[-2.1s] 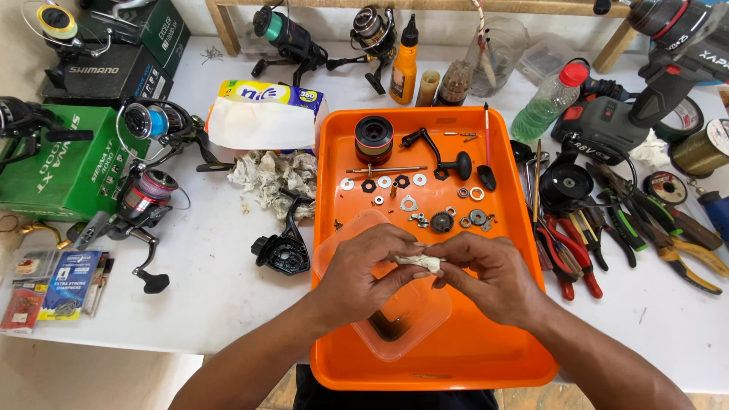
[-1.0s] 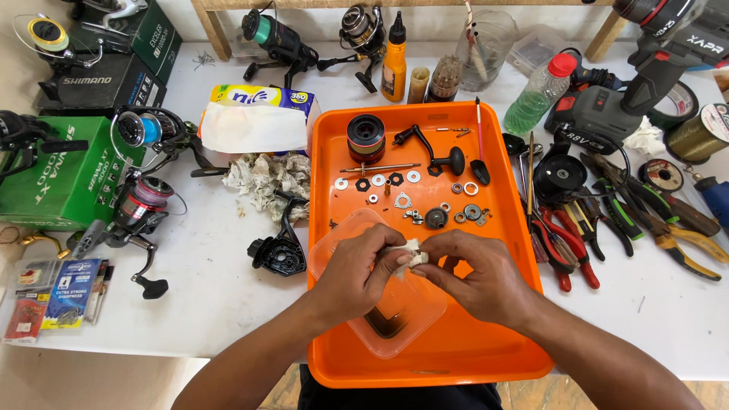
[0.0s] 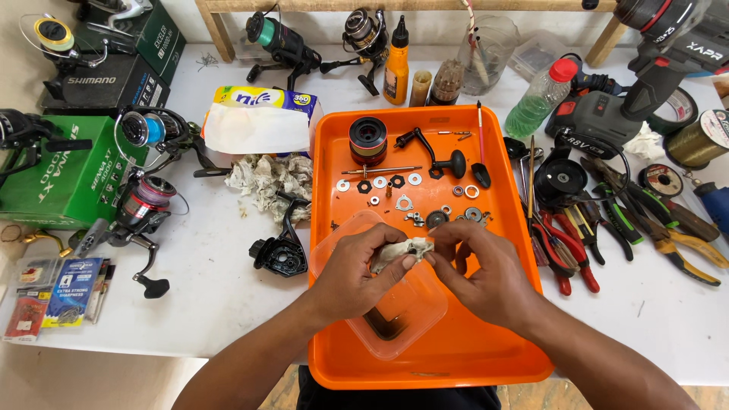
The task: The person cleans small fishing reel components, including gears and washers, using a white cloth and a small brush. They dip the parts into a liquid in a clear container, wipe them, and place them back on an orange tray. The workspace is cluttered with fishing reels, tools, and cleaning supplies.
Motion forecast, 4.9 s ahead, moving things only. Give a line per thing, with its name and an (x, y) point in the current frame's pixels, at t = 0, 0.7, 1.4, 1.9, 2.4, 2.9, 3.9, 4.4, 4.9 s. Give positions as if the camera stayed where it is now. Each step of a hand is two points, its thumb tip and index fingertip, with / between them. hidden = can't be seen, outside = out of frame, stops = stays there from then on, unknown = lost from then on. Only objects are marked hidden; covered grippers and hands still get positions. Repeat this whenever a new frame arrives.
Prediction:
crumpled white wiping tissue: (401, 253) (403, 256) (410, 254) (408, 248) (401, 235) (375, 226) (328, 215) (342, 223) (344, 224)
small metal sleeve: (415, 251) (428, 251) hidden hidden (468, 212) (473, 225) (480, 245) stops
left hand: (412, 259)/(407, 250) (415, 262)/(417, 246) (412, 263)/(416, 247) (409, 257)/(411, 244) (403, 247)/(402, 234) (381, 233)/(378, 225) (337, 216)/(338, 209) (348, 229)/(355, 215) (338, 228)/(358, 200)
right hand: (430, 257)/(432, 232) (428, 256)/(428, 241) (423, 258)/(422, 249) (426, 255)/(425, 243) (468, 214)/(466, 204) (483, 245)/(482, 239) (508, 184)/(494, 164) (500, 182)/(488, 166) (472, 198)/(463, 183)

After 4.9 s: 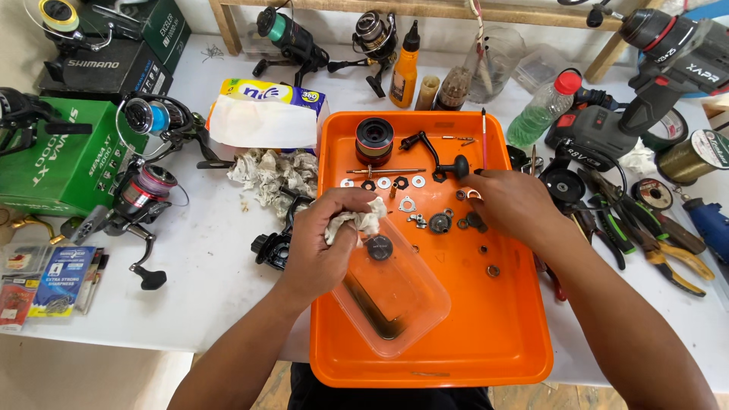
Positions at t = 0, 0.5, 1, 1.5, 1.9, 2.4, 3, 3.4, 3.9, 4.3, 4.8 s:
crumpled white wiping tissue: (357, 221) (335, 212) hidden hidden hidden hidden hidden hidden hidden hidden hidden
small silver ball bearing: (460, 195) (443, 217) (420, 248) hidden hidden hidden hidden hidden hidden hidden hidden
clear plastic container: (384, 285) (384, 285) (384, 286) (380, 271) (378, 259) stops
left hand: (350, 225)/(372, 198) (356, 204)/(349, 191) (363, 232)/(336, 220) (356, 219)/(337, 222) (349, 210)/(334, 212) stops
right hand: (477, 203)/(468, 188) (466, 196)/(479, 195) (422, 248)/(422, 242) (405, 299)/(410, 289) (410, 292)/(413, 282) (394, 298)/(388, 290) (394, 293)/(386, 297) (408, 281)/(405, 287) (392, 290)/(385, 293) (377, 291)/(380, 298) (375, 293)/(380, 296)

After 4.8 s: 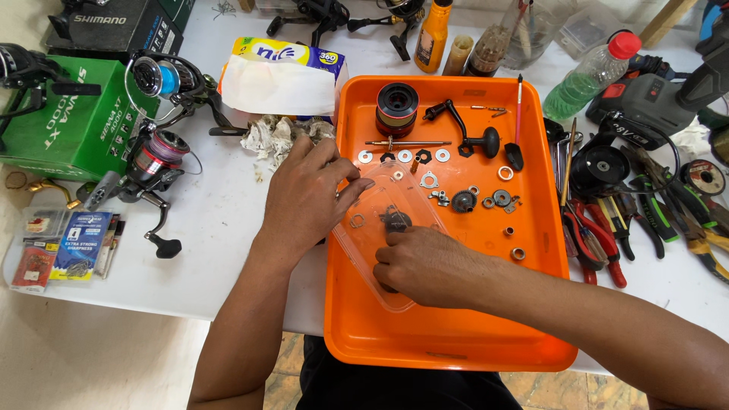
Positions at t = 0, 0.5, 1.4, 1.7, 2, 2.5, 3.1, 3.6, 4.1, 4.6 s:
small silver ball bearing: hidden (389, 280) (424, 234) (416, 230) (410, 229) (412, 231) (417, 237) (417, 240) (416, 238) (427, 239)
clear plastic container: (392, 236) (392, 240) (404, 250) stops
left hand: (364, 180)/(350, 181) (365, 185)/(352, 185) (424, 246)/(418, 232) (416, 244)/(414, 228) (409, 240)/(410, 226) (415, 237)/(416, 227) (416, 244)/(414, 230) (417, 248)/(416, 232) (415, 245)/(415, 232) (425, 251)/(426, 233)
right hand: (391, 271)/(397, 275) (396, 280)/(401, 270) (433, 236)/(431, 232) (442, 246)/(435, 224) (465, 268)/(440, 231) (455, 283)/(424, 241) (482, 288)/(446, 244) (462, 270)/(445, 233) (483, 278)/(454, 243) (436, 241)/(433, 236)

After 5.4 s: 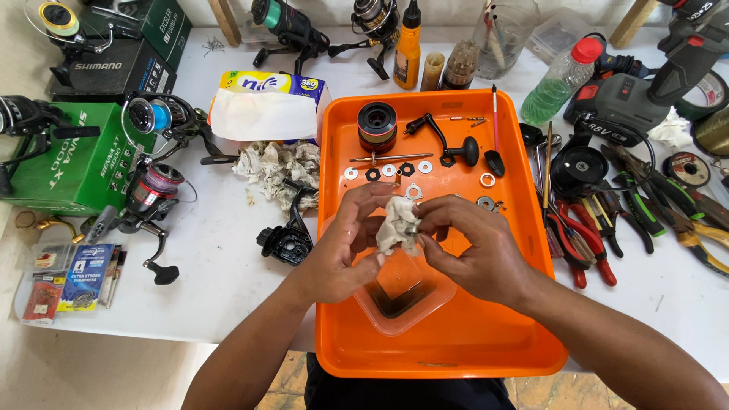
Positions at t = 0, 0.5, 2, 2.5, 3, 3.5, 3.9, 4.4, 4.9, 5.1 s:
crumpled white wiping tissue: (399, 227) (411, 232) (414, 224) (413, 238) (409, 247) (412, 248) (412, 246) (410, 236) (405, 246) (406, 243)
left hand: (381, 257)/(384, 188) (400, 239)/(403, 207) (407, 239)/(410, 225) (401, 242)/(410, 244) (413, 258)/(402, 234) (409, 255)/(405, 219) (414, 255)/(407, 215) (401, 234)/(405, 220) stops
right hand: (420, 234)/(420, 231) (424, 233)/(422, 228) (419, 237)/(426, 205) (413, 249)/(413, 230) (409, 249)/(405, 251) (411, 247)/(403, 242) (411, 246)/(410, 248) (426, 245)/(416, 252) (418, 245)/(416, 243) (414, 249)/(418, 251)

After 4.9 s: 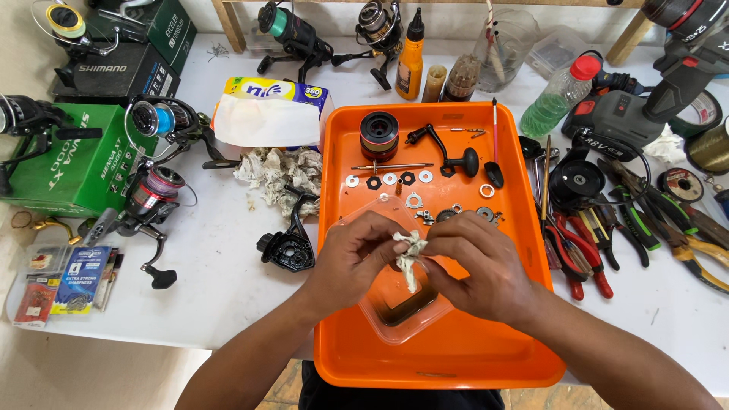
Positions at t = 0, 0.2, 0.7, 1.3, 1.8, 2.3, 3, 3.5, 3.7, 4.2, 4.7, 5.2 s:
crumpled white wiping tissue: (408, 255) (409, 252) (408, 254) (395, 253) (373, 251) (368, 248) (365, 247) (365, 248) (365, 250) (371, 251) (355, 242) (347, 234)
small silver ball bearing: hidden hidden hidden (427, 239) (419, 249) (408, 250) (393, 251) (392, 253) (393, 254) (413, 250) (466, 173) (452, 195)
left hand: (404, 244)/(404, 236) (406, 244)/(409, 233) (405, 251)/(405, 234) (384, 230)/(402, 231) (415, 256)/(397, 242) (394, 258)/(385, 219) (389, 255)/(377, 218) (387, 255)/(376, 222) (385, 259)/(376, 222) (410, 255)/(388, 225) (387, 241)/(374, 209) (374, 232)/(375, 212)
right hand: (421, 254)/(419, 252) (417, 258)/(421, 260) (414, 258)/(420, 254) (431, 240)/(433, 237) (425, 253)/(426, 243) (427, 275)/(401, 255) (488, 278)/(458, 242) (474, 302)/(442, 261) (480, 273)/(455, 242) (422, 262)/(419, 241) (477, 171)/(476, 165) (469, 179)/(471, 180)

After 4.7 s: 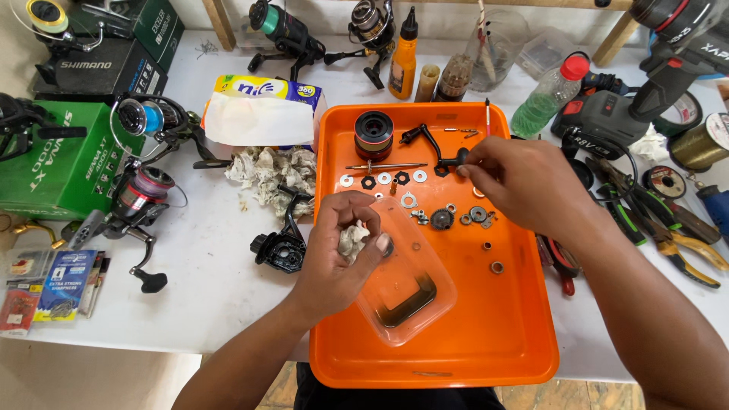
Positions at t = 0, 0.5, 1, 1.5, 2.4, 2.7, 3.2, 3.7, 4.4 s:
small silver ball bearing: (461, 171) (446, 194) stops
white ring bushing: (478, 191) (479, 191) (479, 191) (477, 190) (404, 302) (400, 306) (385, 311) (394, 308) hidden
left hand: (385, 239)/(371, 207) (372, 230)/(373, 210) (365, 223)/(345, 195) (356, 221)/(348, 216) (353, 214)/(355, 210) stops
right hand: (473, 168)/(471, 163) (463, 177)/(464, 178) (490, 193)/(491, 184) (483, 198)/(487, 183) (425, 288)/(421, 281) (416, 290)/(412, 288) (398, 298)/(388, 292) (409, 299)/(399, 292) (397, 294)/(394, 288)

